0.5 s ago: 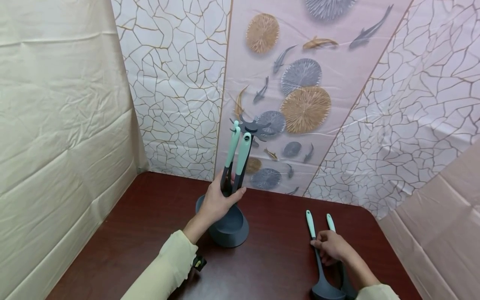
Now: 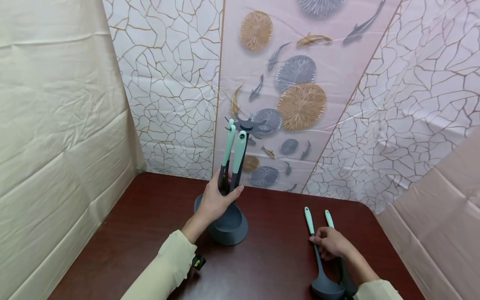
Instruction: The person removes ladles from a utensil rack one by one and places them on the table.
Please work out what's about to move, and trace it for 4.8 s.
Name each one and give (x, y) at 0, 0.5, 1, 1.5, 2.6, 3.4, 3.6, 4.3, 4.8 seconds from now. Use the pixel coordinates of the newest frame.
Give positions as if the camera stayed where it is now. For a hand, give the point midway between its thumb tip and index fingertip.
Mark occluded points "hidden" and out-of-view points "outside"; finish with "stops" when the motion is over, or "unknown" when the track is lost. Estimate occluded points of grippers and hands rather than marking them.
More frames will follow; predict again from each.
right hand: (318, 239) (318, 238) (318, 234) (315, 221) (307, 205) (307, 203) (305, 203) (303, 201) (299, 198)

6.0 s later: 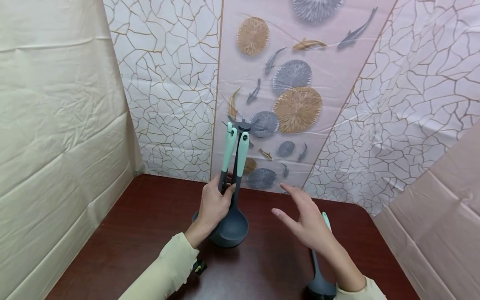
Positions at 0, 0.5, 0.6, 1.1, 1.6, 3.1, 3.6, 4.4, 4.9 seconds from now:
grey ladle with mint handle: (238, 183) (242, 184) (242, 184) (247, 185) (247, 184) (245, 187) (245, 187) (249, 187) (251, 188)
left hand: (240, 180) (242, 180) (243, 180) (245, 182) (245, 181) (241, 166) stops
right hand: (281, 196) (274, 192) (273, 191) (269, 188) (263, 183) (249, 179) (249, 180) stops

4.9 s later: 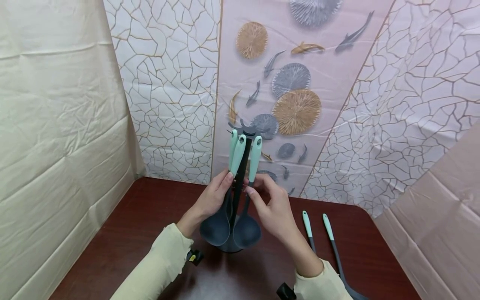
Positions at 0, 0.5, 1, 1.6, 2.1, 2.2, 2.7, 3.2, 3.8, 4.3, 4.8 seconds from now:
grey ladle with mint handle: (251, 189) (252, 190) (253, 192) (263, 192) (267, 192) (268, 191) (269, 192) (271, 193) (273, 193) (277, 193) (281, 192)
left hand: (243, 170) (242, 175) (241, 171) (248, 179) (250, 179) (250, 179) (247, 179) (247, 180) (248, 183) (246, 182) (238, 178)
right hand: (251, 184) (253, 185) (255, 188) (263, 187) (268, 187) (268, 187) (270, 186) (273, 187) (275, 187) (279, 188) (284, 187)

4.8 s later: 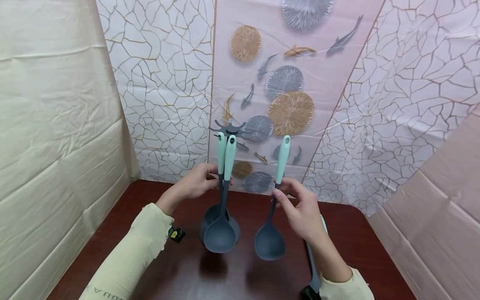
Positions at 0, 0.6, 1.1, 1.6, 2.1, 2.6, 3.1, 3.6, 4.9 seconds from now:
grey ladle with mint handle: (276, 193) (280, 195) (280, 198) (282, 201) (284, 205) (286, 209) (286, 213) (286, 218) (286, 232)
right hand: (278, 187) (283, 188) (283, 190) (285, 192) (286, 196) (289, 199) (288, 203) (287, 206) (288, 219)

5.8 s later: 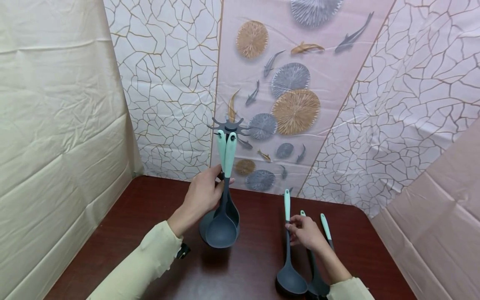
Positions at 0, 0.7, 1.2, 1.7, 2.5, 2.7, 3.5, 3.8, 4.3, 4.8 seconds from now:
grey ladle with mint handle: (288, 238) (288, 244) (288, 250) stops
left hand: (236, 179) (236, 178) (236, 179) (237, 179) (236, 166) stops
right hand: (291, 224) (290, 229) (291, 233) (291, 236) (292, 237) (291, 236) (292, 236) (292, 237) (291, 235) (289, 221)

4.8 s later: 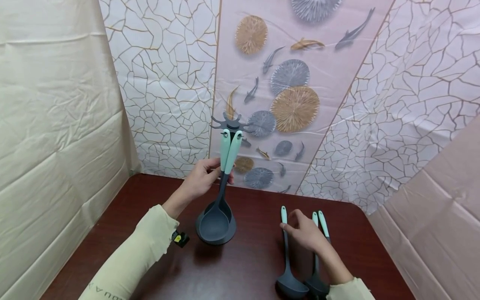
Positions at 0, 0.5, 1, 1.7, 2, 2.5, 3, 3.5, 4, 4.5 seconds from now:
right hand: (288, 219) (281, 204) (281, 199) (281, 195) (278, 195) (275, 192) (271, 176) (270, 163) (257, 158) (249, 154)

